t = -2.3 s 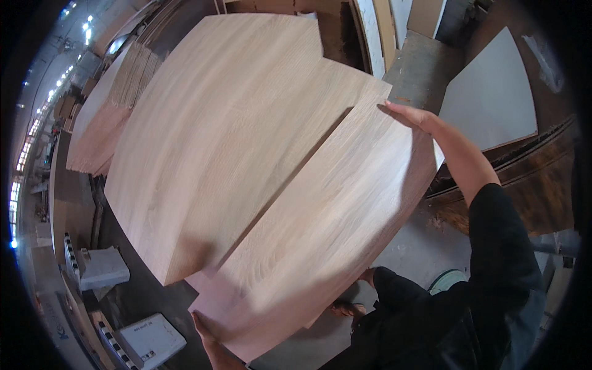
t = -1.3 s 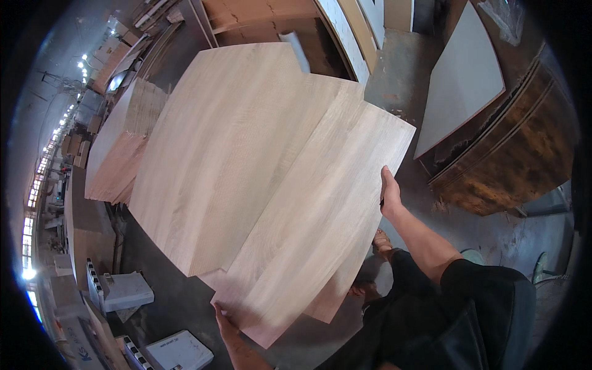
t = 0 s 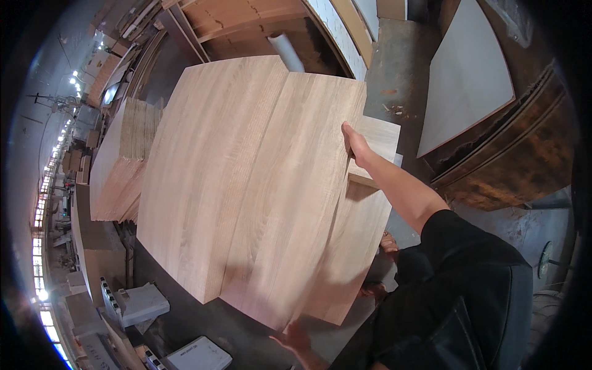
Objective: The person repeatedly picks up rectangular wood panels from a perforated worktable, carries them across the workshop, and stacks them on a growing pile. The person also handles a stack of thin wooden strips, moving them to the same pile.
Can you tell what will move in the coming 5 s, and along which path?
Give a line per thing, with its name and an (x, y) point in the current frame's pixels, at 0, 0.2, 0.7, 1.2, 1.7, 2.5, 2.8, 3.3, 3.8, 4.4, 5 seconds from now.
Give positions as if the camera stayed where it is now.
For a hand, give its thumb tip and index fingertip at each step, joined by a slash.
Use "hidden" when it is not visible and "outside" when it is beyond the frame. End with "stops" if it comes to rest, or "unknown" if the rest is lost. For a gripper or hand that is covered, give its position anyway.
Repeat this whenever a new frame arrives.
narrow oak-grain panels: (290, 199) (291, 199) (295, 194) (302, 188) (309, 186) (305, 180) (302, 186) (305, 195) (306, 202) (304, 221) (319, 222)
left hand: (267, 334)/(285, 315) (270, 333)/(285, 308) (266, 330)/(292, 309) (264, 355)/(290, 344) (248, 320)/(261, 313) (253, 320)/(262, 311) (254, 319)/(264, 310) (259, 318)/(267, 319) (269, 324)/(285, 322) (288, 315)/(294, 306) outside
right hand: (344, 124)/(338, 131) (344, 124)/(340, 135) (337, 121)/(341, 135) (340, 122)/(346, 140) (359, 78)/(363, 88) (343, 86)/(349, 93) (346, 80)/(348, 89) (346, 76)/(350, 87) (353, 125)/(350, 129) (345, 168)/(345, 171) (385, 290)/(393, 274)

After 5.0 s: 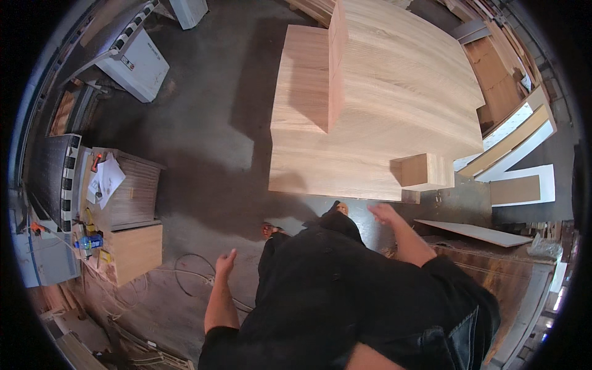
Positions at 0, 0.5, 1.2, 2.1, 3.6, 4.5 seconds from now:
bundle of thin wooden strips: hidden hidden hidden hidden (25, 132) (23, 156)
left hand: (234, 248)/(231, 257) (203, 223)/(207, 226) (155, 181)/(161, 192) (98, 97)/(105, 103) (37, 139)/(37, 145) (44, 138)/(39, 141)
right hand: (367, 206)/(373, 210) (281, 173)/(293, 168) (200, 82)/(207, 89) (113, 38)/(113, 44) (49, 96)/(49, 97) (29, 151)/(29, 151)

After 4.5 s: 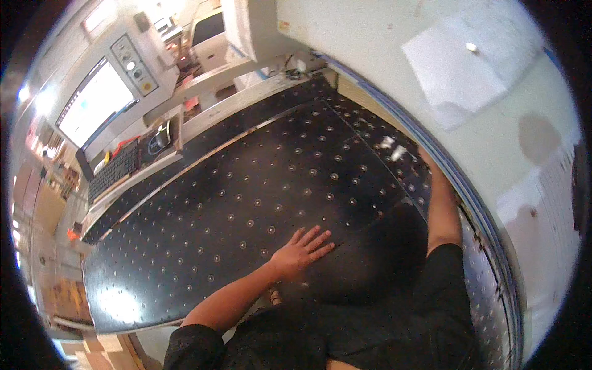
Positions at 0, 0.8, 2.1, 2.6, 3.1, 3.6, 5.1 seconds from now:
bundle of thin wooden strips: (381, 111) hidden (218, 360) (217, 369) (222, 351) (180, 348) (64, 317)
left hand: (301, 278)/(333, 245) (304, 287)/(334, 247) (270, 346)/(275, 323) (244, 332)/(258, 326) (247, 331)/(252, 328) (228, 338)/(236, 334) outside

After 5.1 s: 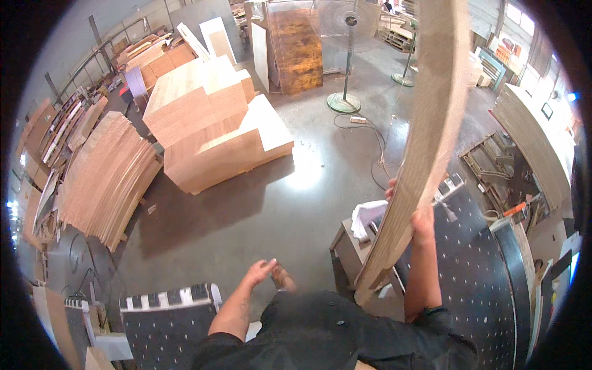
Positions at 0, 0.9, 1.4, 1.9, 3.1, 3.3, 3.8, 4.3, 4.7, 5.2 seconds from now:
left hand: (274, 261)/(265, 264) (272, 149)/(267, 158) (276, 134)/(271, 143) (261, 111)/(261, 117) (312, 147)/(319, 151) (315, 158)/(322, 162) (286, 184)/(291, 194) (323, 219)/(330, 221) (324, 273)/(327, 265) (354, 347)/(356, 341)

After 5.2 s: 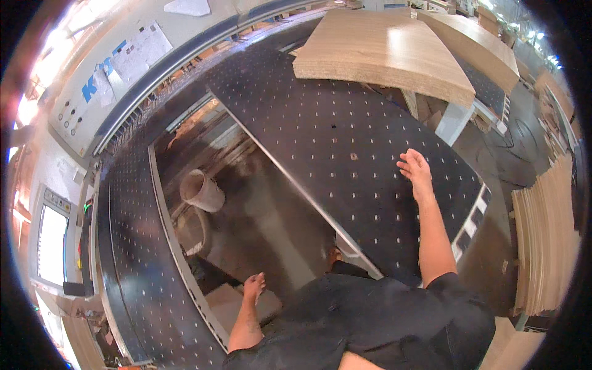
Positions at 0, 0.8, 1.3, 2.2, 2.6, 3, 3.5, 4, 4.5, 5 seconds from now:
stack of large oak-grain panels: (381, 52) (381, 52) (386, 54) (392, 59) (396, 64) (392, 63) (373, 70) (345, 98) (306, 108) (291, 100)
left hand: (260, 273)/(262, 276) (254, 88)/(256, 89) (303, 64)/(292, 70) (295, 48)/(297, 52) (293, 47)/(297, 49) (287, 50)/(289, 51) (261, 68)/(261, 69) (222, 91)/(224, 95) (218, 177)/(247, 185) (181, 178)/(197, 178)
right hand: (407, 154)/(405, 153) (334, 120)/(345, 119) (324, 120)/(343, 118) (394, 94)/(409, 95) (457, 86)/(472, 101) (457, 92)/(469, 103) (444, 121)/(455, 133) (402, 183)/(402, 187) (257, 217)/(264, 213) (340, 183)/(349, 180)

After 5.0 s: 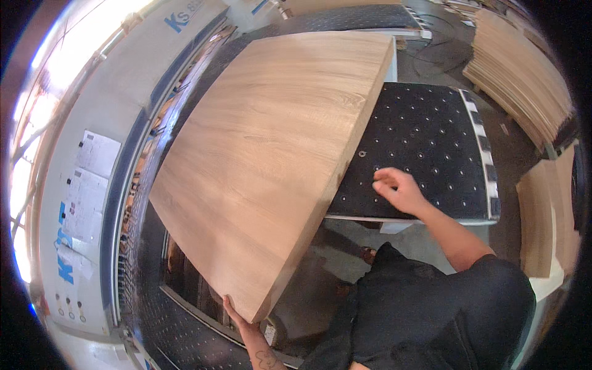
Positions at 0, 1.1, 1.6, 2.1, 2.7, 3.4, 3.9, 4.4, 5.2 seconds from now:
stack of large oak-grain panels: (268, 148) (344, 257) (372, 278) (413, 283) (385, 303) (256, 305) (227, 306) (208, 311) (179, 281)
left hand: (224, 298)/(235, 285) (403, 366)/(396, 352) (470, 364)/(457, 356) unknown
right hand: (376, 186)/(378, 177) (411, 141)/(405, 127) (447, 170)/(432, 147) (489, 227)/(467, 189) (457, 228)/(438, 193) (297, 232)/(284, 219) (294, 217)/(276, 214) (303, 203)/(283, 208) (220, 218)/(215, 212)

